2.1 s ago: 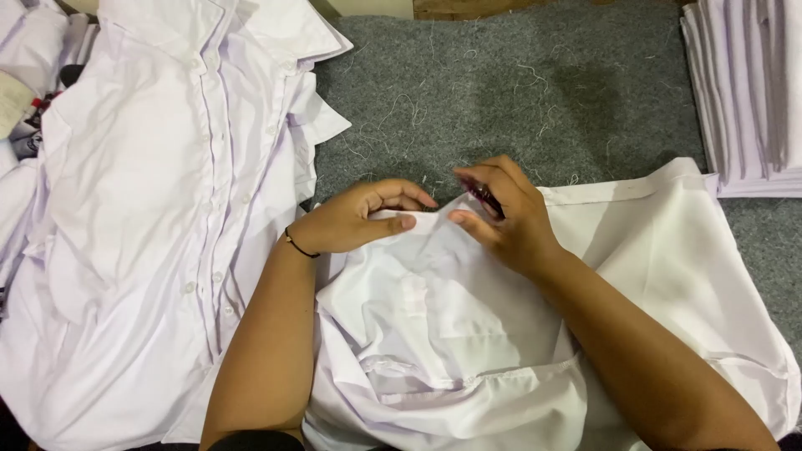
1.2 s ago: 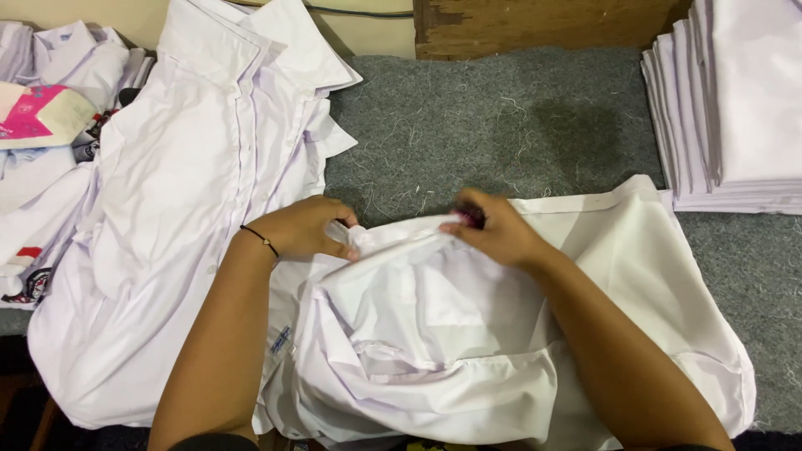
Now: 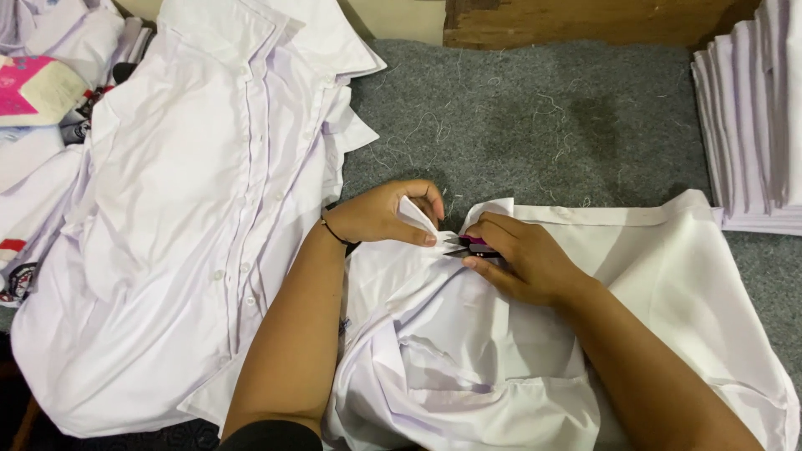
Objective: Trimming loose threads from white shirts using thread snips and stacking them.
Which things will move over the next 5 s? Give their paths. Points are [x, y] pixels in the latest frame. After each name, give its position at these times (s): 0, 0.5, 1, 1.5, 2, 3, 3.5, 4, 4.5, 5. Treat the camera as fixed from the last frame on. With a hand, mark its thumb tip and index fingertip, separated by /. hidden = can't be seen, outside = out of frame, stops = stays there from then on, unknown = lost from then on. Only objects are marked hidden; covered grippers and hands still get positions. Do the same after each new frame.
white shirt with chest pocket: [533, 338] [528, 342] [531, 344] [531, 344] [530, 344] [533, 343] [542, 339] [512, 350] [485, 360] [487, 347]
magenta and black thread snips: [474, 248] [467, 250] [460, 253] [459, 256] [459, 255] [459, 255] [503, 220] [521, 191] [657, 205] [672, 174]
left hand: [437, 243]/[442, 214] [432, 243]/[440, 213] [432, 240]/[440, 213] [432, 239]/[442, 216] [433, 238]/[443, 215] [429, 232]/[439, 209] [402, 220]/[411, 189] [265, 239]/[277, 217] [261, 243]/[268, 209] [536, 238]/[537, 207]
right hand: [467, 257]/[466, 236] [465, 250]/[459, 237] [459, 255]/[458, 242] [456, 259]/[455, 246] [457, 261]/[455, 245] [456, 260]/[456, 243] [496, 224]/[488, 213] [524, 203]/[511, 191] [632, 231]/[657, 221] [667, 180]/[675, 184]

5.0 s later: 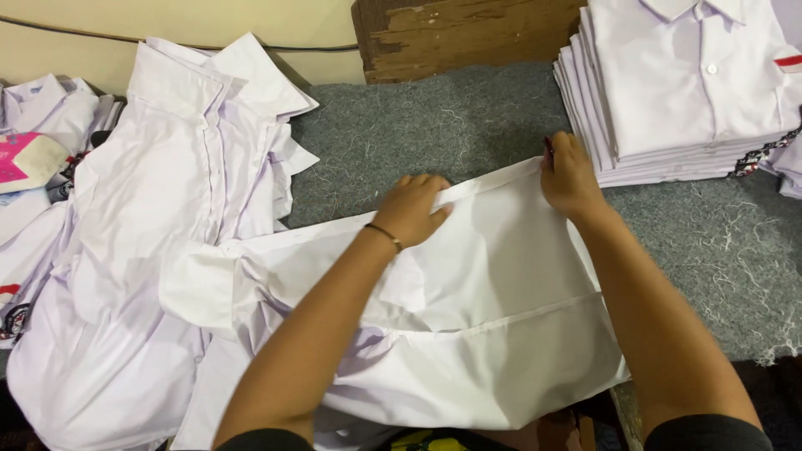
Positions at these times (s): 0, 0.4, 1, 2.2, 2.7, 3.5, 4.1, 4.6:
white shirt with chest pocket: [432, 313] [431, 310] [423, 302] [415, 300] [419, 302] [417, 307] [424, 269] [431, 273]
magenta and black thread snips: [549, 150] [514, 166] [477, 194] [470, 194] [478, 189] [540, 144] [521, 102] [533, 229]
left hand: [447, 211]/[446, 189] [463, 193]/[454, 192] [450, 183]/[456, 192] [453, 182]/[457, 195] [450, 186]/[458, 193] [395, 223]/[391, 208] [296, 164]/[306, 155] [406, 275]/[414, 249]
right hand: [547, 156]/[552, 157] [494, 172]/[510, 166] [472, 203]/[472, 186] [468, 199]/[471, 188] [474, 192]/[479, 183] [533, 146]/[532, 151] [516, 106]/[527, 114] [521, 256]/[532, 238]

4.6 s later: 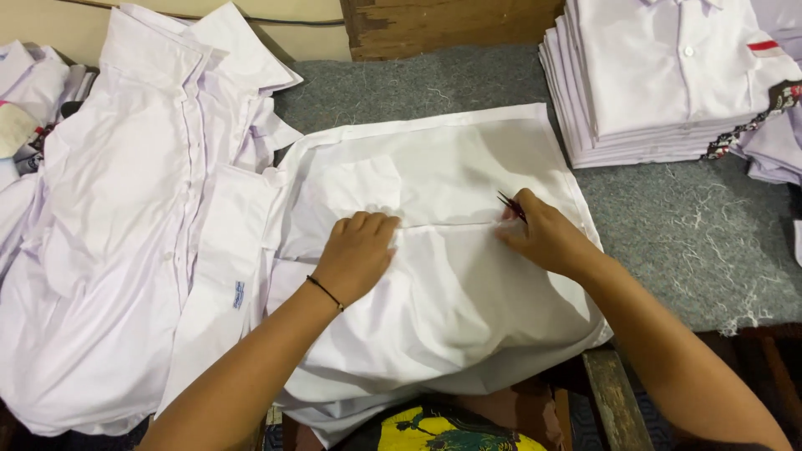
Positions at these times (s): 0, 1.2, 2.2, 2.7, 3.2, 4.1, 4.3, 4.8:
white shirt with chest pocket: [414, 251] [415, 278] [425, 268] [421, 266] [421, 272] stops
magenta and black thread snips: [514, 207] [550, 253] [493, 236] [496, 232] [473, 252] stops
left hand: [389, 252]/[396, 226] [383, 269]/[391, 261] [431, 231]/[433, 236] [453, 312]/[460, 294] [432, 248]/[437, 240] [425, 251]/[435, 240] stops
right hand: [501, 234]/[512, 217] [539, 260]/[548, 253] [478, 240]/[484, 234] [482, 229]/[487, 230] [463, 261]/[466, 245] stops

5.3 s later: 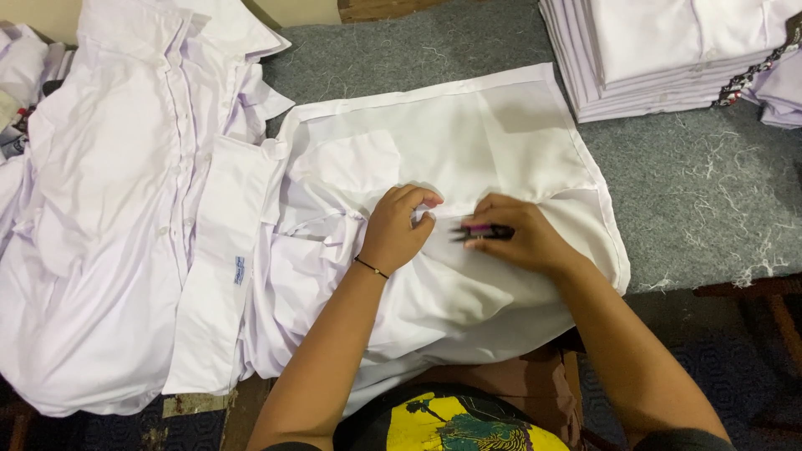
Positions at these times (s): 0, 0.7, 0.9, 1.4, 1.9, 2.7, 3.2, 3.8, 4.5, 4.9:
white shirt with chest pocket: [424, 244] [421, 244] [421, 244] [420, 244] [423, 238] [435, 229] [436, 226] [439, 227] [434, 225] [444, 213]
magenta and black thread snips: [484, 232] [479, 265] [479, 265] [483, 262] [651, 204] [587, 213] [557, 234] [675, 187] [641, 192] [641, 196]
left hand: [429, 216]/[439, 203] [427, 216]/[438, 204] [427, 216]/[438, 204] [428, 216]/[437, 204] [424, 215]/[440, 205] [524, 251]/[527, 233] [534, 241]/[536, 227] [523, 221]/[529, 215] [583, 190]/[588, 180] [587, 171]/[579, 174]
right hand: [463, 246]/[464, 227] [467, 279]/[468, 265] [466, 279]/[467, 267] [467, 276]/[468, 265] [621, 208]/[628, 195] [555, 228]/[565, 196] [555, 239]/[549, 227] [657, 182]/[661, 188] [614, 187]/[633, 173] [608, 189]/[624, 176]

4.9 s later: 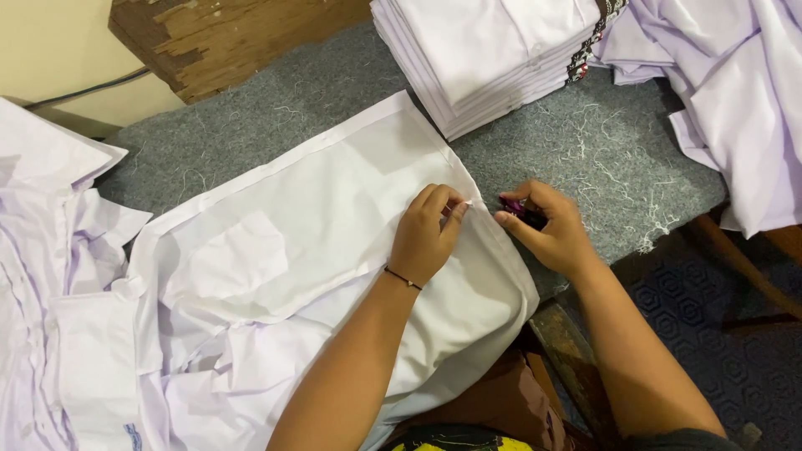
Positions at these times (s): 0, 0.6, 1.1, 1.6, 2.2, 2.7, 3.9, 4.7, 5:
magenta and black thread snips: [523, 212] [508, 211] [530, 193] [503, 206] [493, 202] [493, 200] [501, 209] [504, 203] [493, 211]
left hand: [464, 203]/[459, 206] [464, 202]/[462, 206] [470, 209]/[468, 206] [475, 200]/[473, 200] [461, 191]/[459, 198] [460, 195]/[455, 202] [450, 210]/[452, 210] [458, 222]/[459, 203] [455, 220]/[458, 214]
right hand: [490, 214]/[501, 195] [487, 211]/[482, 204] [507, 187]/[506, 193] [481, 206]/[481, 189] [492, 206]/[496, 193] [491, 201]/[495, 192] [481, 215]/[479, 196] [489, 202]/[488, 186] [475, 221]/[484, 200]

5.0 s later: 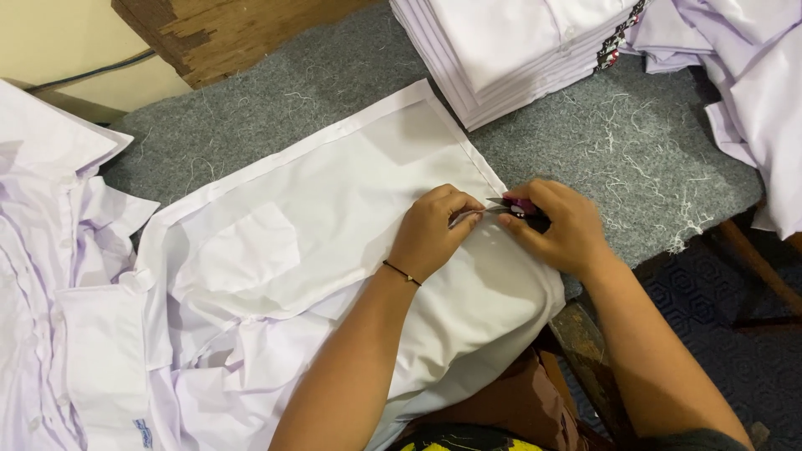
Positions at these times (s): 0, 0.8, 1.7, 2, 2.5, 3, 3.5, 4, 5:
white shirt with chest pocket: [353, 286] [354, 284] [353, 281] [354, 282] [354, 283] [363, 286] [350, 298] [325, 322] [323, 336]
magenta and black thread snips: [518, 208] [522, 210] [511, 213] [509, 214] [508, 215] [512, 216] [504, 215] [478, 233] [410, 267]
left hand: [476, 217]/[479, 210] [476, 216]/[481, 212] [477, 218]/[480, 211] [476, 218]/[480, 212] [465, 235]/[459, 204] [358, 306]/[351, 279] [333, 324]/[320, 300] [301, 354]/[305, 339] [243, 381]/[255, 336]
right hand: [498, 218]/[508, 196] [507, 212]/[512, 201] [503, 217]/[507, 204] [500, 218]/[504, 205] [501, 220]/[505, 204] [498, 225]/[504, 207] [490, 219]/[493, 209] [461, 247]/[457, 219] [405, 276]/[410, 259]

